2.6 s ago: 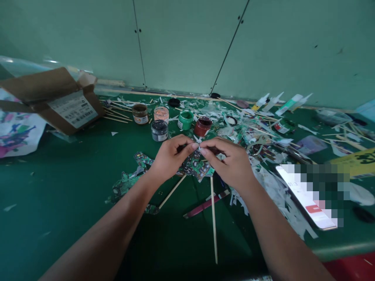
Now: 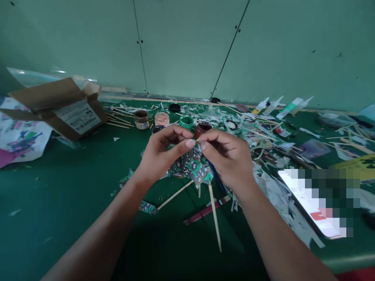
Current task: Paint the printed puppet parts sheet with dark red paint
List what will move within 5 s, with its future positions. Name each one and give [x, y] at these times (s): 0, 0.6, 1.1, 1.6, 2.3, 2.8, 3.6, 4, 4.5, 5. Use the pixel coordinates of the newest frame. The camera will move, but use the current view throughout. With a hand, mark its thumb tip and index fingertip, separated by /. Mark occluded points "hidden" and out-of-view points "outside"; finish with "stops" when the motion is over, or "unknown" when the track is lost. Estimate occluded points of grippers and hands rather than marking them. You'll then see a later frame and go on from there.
painted paper puppet with wooden rods: [192, 166] [191, 169] [191, 173] [189, 174] [188, 174] [188, 166] [187, 170] [187, 172] [187, 173] [186, 175]
left hand: [201, 142]/[191, 142] [206, 143]/[206, 151] [209, 148]/[201, 161] [201, 143]/[197, 159] [205, 143]/[191, 163] [199, 136]/[192, 152] [198, 136]/[184, 156] [200, 137]/[189, 157] [201, 137]/[185, 157] [200, 138]/[184, 157]
right hand: [198, 142]/[196, 146] [204, 145]/[196, 148] [205, 146]/[195, 148] [202, 146]/[197, 146] [203, 145]/[196, 147] [202, 141]/[193, 139] [200, 146]/[196, 148] stops

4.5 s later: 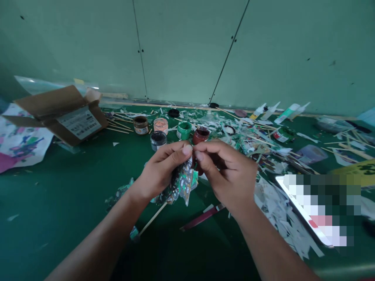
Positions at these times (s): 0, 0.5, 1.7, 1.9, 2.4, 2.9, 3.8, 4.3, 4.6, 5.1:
painted paper puppet with wooden rods: [182, 181] [181, 183] [168, 200] [173, 194] [174, 198] [167, 203] [168, 203] [167, 199] stops
left hand: [196, 146]/[181, 165] [195, 147]/[180, 165] [198, 169]/[194, 189] [202, 161]/[206, 179] [195, 168]/[204, 188] [196, 175]/[195, 190] [197, 174]/[186, 163] [189, 171]/[184, 159] [189, 174]/[184, 167] [192, 175]/[187, 179]
right hand: [199, 153]/[192, 154] [195, 156]/[191, 153] [188, 173]/[187, 162] [192, 163]/[190, 156] [195, 176]/[185, 158] [205, 172]/[189, 161] [195, 175]/[179, 164] [191, 171]/[184, 170] [195, 171]/[185, 173] [195, 176]/[180, 164]

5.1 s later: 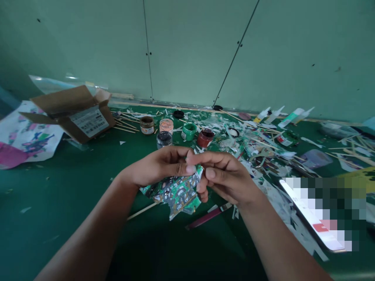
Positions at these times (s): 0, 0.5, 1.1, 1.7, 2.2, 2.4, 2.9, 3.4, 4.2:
painted paper puppet with wooden rods: [179, 193] [178, 192] [177, 198] [179, 196] [181, 193] [181, 194] [181, 195] [173, 157] [173, 153]
left hand: [202, 172]/[197, 177] [200, 169]/[191, 172] [202, 174]/[191, 175] [201, 173]/[191, 172] [203, 171]/[195, 172] [205, 170]/[193, 172] [201, 171]/[192, 171] [182, 134]/[181, 139] [173, 130]/[177, 128]
right hand: [206, 173]/[192, 161] [200, 175]/[193, 165] [201, 181]/[195, 172] [199, 176]/[195, 172] [201, 175]/[195, 160] [201, 176]/[196, 159] [200, 174]/[195, 167] [199, 171]/[189, 138] [157, 182]/[159, 162]

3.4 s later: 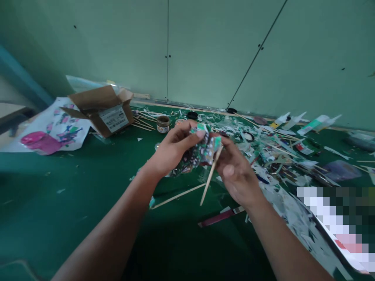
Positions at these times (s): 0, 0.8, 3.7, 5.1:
painted paper puppet with wooden rods: [195, 152] [194, 152] hidden [50, 147]
printed puppet parts sheet: [56, 127] [56, 127] [46, 125] hidden
left hand: [206, 132]/[203, 136] [199, 127]/[201, 126] [158, 127]/[159, 141] [152, 130]/[153, 138]
right hand: [221, 167]/[210, 136] [176, 175]/[177, 158] [47, 143]/[47, 136] unknown

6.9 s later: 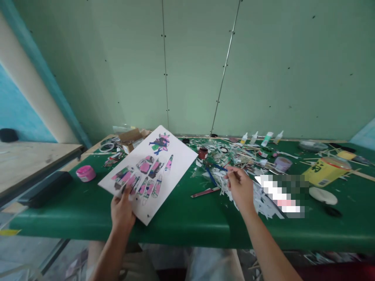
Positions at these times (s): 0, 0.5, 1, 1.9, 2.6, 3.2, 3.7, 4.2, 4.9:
printed puppet parts sheet: [149, 172] [163, 187] [179, 205] stops
dark pink utility knife: [205, 193] [202, 192] [214, 176] [227, 172] stops
thin red paintbrush: hidden hidden hidden hidden [225, 156] [225, 156] [225, 156] [223, 152] [219, 144]
right hand: [227, 170]/[223, 170] [205, 190]/[203, 190] [222, 186]/[216, 181] [214, 186]/[210, 185] [205, 185]/[203, 187] [210, 181]/[207, 181] [222, 160]/[226, 168] [223, 159]/[224, 163] [214, 143]/[216, 149]

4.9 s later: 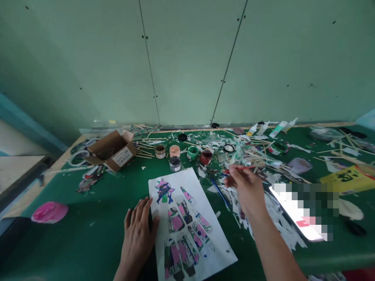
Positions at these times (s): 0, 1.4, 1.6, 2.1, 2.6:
thin red paintbrush: [239, 170] [254, 204] [251, 201] [250, 220] [250, 210]
left hand: [155, 214]/[151, 199] [157, 212]/[151, 198] [152, 213]/[150, 202] [132, 228]/[139, 231] [139, 238]/[149, 228]
right hand: [230, 165]/[230, 167] [244, 197]/[244, 201] [241, 196]/[238, 196] [245, 211]/[235, 204] [245, 214]/[235, 203]

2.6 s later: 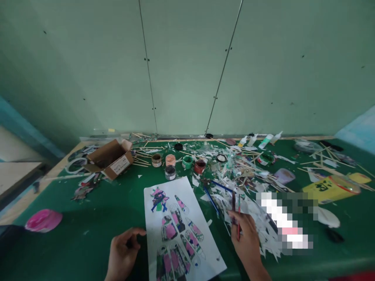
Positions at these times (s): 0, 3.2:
printed puppet parts sheet: [179, 233] [201, 194]
thin red paintbrush: [239, 219] [244, 245]
right hand: [235, 223]/[226, 212] [237, 233]/[227, 236]

